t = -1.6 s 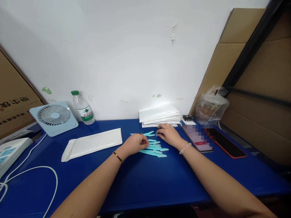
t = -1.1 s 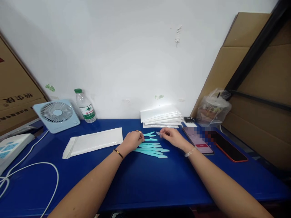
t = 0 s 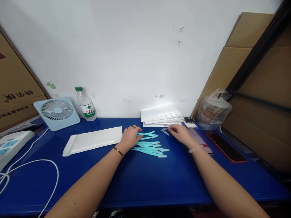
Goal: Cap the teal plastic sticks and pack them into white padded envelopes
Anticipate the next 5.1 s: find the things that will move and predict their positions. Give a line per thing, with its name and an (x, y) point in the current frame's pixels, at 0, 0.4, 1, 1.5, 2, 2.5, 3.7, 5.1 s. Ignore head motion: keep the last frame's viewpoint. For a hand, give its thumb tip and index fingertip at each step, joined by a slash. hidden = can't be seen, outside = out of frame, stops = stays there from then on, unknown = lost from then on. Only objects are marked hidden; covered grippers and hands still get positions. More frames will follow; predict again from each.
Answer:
bunch of teal plastic sticks: (151, 147) (151, 147) (151, 147) (151, 147) (151, 147) (151, 147) (156, 149) (160, 141)
left hand: (142, 136)/(142, 132) (140, 135)/(140, 136) (142, 135)/(142, 136) (142, 136)/(142, 134) (142, 136)/(142, 136) (144, 136)/(144, 135) (165, 147)/(161, 152) unknown
right hand: (169, 130)/(168, 130) (166, 132)/(166, 134) (162, 130)/(161, 131) (166, 129)/(164, 128) (159, 134)/(157, 134) (156, 135)/(154, 136) (148, 143)/(144, 137) (150, 141)/(147, 141)

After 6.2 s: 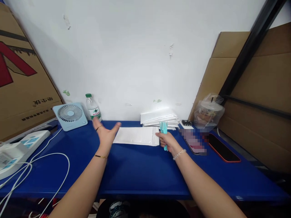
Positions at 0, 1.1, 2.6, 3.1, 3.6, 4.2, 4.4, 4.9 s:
white padded envelope: (135, 136) (147, 132) (130, 154) (131, 154) (124, 137) (117, 124) stops
bunch of teal plastic sticks: (164, 134) (162, 122) hidden hidden hidden hidden hidden hidden
left hand: (122, 128)/(107, 119) (149, 138)/(149, 125) (126, 179)/(127, 178) (129, 180)/(130, 174) (113, 176)/(114, 165) (112, 175)/(116, 170) (114, 175)/(118, 169) (119, 168)/(121, 160)
right hand: (155, 134)/(162, 136) (152, 121)/(151, 117) (142, 175)/(139, 176) (139, 176)/(139, 174) (131, 143)/(128, 144) (131, 123)/(130, 120) (135, 122)/(133, 117) (161, 116)/(160, 115)

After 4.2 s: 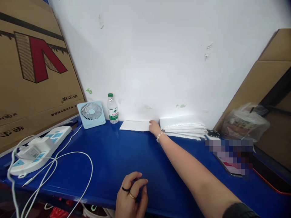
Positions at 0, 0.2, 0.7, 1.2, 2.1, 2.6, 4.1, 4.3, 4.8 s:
white padded envelope: hidden hidden (178, 122) (155, 147) (157, 137) (143, 125) (125, 141) stops
bunch of teal plastic sticks: hidden hidden hidden hidden (177, 158) (166, 158) (177, 158) stops
left hand: (141, 188)/(146, 182) (143, 187)/(147, 180) (149, 180)/(149, 170) (150, 138)/(149, 137) (152, 117)/(144, 113) (145, 102)/(136, 99) (164, 149)/(163, 148) (165, 148)/(163, 148) (166, 145)/(164, 142)
right hand: (150, 126)/(148, 123) (156, 125)/(152, 120) (187, 123)/(184, 121) (173, 155)/(166, 149) (170, 165)/(166, 144) (169, 161)/(165, 148) (179, 149)/(178, 151) (176, 150)/(175, 149) (180, 145)/(180, 146)

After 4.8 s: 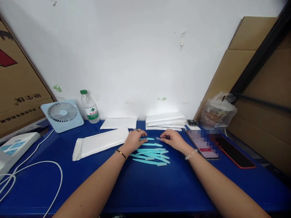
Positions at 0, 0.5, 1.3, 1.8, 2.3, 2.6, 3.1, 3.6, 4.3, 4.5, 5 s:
left hand: (147, 141)/(146, 138) (145, 141)/(143, 142) (147, 142)/(144, 143) (150, 149)/(146, 149) (149, 149)/(146, 147) (148, 148)/(145, 148) (149, 152)/(146, 152) (145, 144)/(143, 142) (146, 152)/(144, 151) (143, 145)/(141, 144) (141, 155)/(139, 154)
right hand: (161, 139)/(161, 140) (161, 142)/(163, 143) (162, 143)/(164, 143) (161, 150)/(163, 150) (165, 154)/(166, 151) (162, 148)/(165, 148) (163, 150)/(165, 150) (165, 141)/(166, 142) (164, 158)/(166, 156) (166, 146)/(167, 147) (159, 149)/(161, 150)

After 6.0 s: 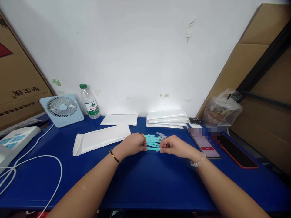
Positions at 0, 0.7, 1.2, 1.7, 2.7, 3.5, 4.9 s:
left hand: (146, 149)/(144, 148) (144, 131)/(142, 137) (145, 133)/(144, 137) (147, 154)/(147, 152) (145, 138)/(143, 142) (144, 143)/(143, 141) (144, 142)/(144, 142)
right hand: (161, 152)/(163, 153) (168, 130)/(166, 131) (162, 133)/(162, 134) (169, 148)/(168, 146) (164, 138)/(166, 138) (169, 144)/(168, 143) (163, 144)/(163, 145)

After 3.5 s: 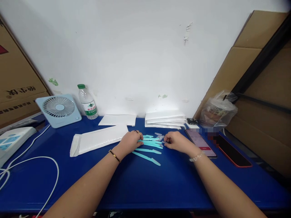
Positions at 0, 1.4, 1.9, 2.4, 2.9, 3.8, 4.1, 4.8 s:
right hand: (167, 144)/(166, 143) (161, 145)/(161, 145) (162, 139)/(162, 141) (161, 141)/(160, 141) (159, 143)/(157, 143) (162, 135)/(161, 137) (159, 138)/(156, 138) (169, 140)/(167, 140)

